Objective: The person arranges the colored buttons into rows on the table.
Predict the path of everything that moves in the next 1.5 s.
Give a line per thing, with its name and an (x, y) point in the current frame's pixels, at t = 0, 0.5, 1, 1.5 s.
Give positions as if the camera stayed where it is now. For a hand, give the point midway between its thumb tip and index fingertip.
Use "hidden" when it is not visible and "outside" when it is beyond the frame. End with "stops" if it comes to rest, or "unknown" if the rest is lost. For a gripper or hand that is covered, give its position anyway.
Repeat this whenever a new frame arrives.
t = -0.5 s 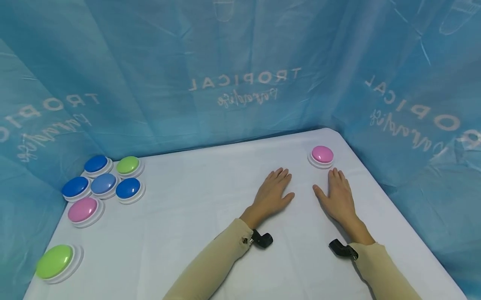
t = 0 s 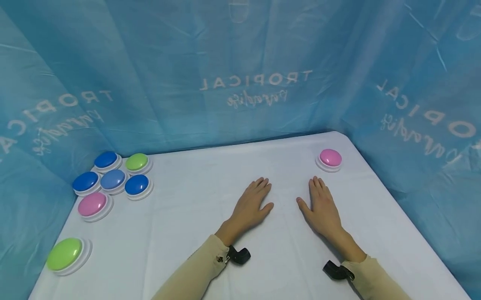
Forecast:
left hand: (273, 194) (244, 211) (212, 218) (165, 216)
right hand: (306, 191) (266, 197) (218, 205) (188, 204)

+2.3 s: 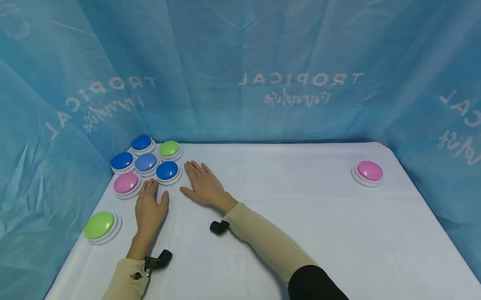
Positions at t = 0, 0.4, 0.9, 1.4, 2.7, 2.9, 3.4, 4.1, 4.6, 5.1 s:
dark blue push button: (168, 172) (169, 171) (170, 172) (180, 178) (259, 187) (273, 186) (302, 179) (317, 171) stops
left hand: (161, 187) (162, 183) (163, 184) (173, 189) (253, 205) (265, 204) (294, 194) (309, 183) stops

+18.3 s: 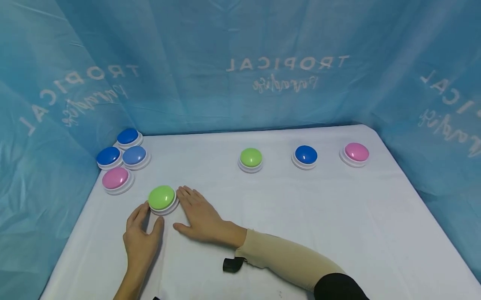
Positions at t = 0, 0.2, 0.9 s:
green push button: (162, 199) (173, 191) (188, 171)
left hand: (154, 211) (164, 202) (177, 177)
right hand: (176, 207) (185, 201) (196, 184)

